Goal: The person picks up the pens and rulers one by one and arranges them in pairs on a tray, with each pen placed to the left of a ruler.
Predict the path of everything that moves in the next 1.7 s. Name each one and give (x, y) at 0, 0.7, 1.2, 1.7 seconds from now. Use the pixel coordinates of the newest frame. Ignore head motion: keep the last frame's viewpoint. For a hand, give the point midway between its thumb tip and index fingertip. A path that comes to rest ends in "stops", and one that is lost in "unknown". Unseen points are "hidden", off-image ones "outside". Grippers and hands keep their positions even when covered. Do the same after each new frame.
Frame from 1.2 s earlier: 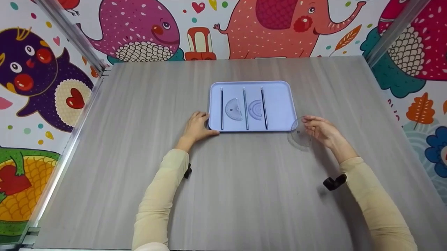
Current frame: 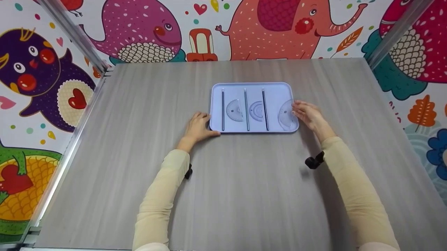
clear plastic semicircular protractor: (287, 115) (281, 109) stops
right hand: (294, 107) (288, 103) stops

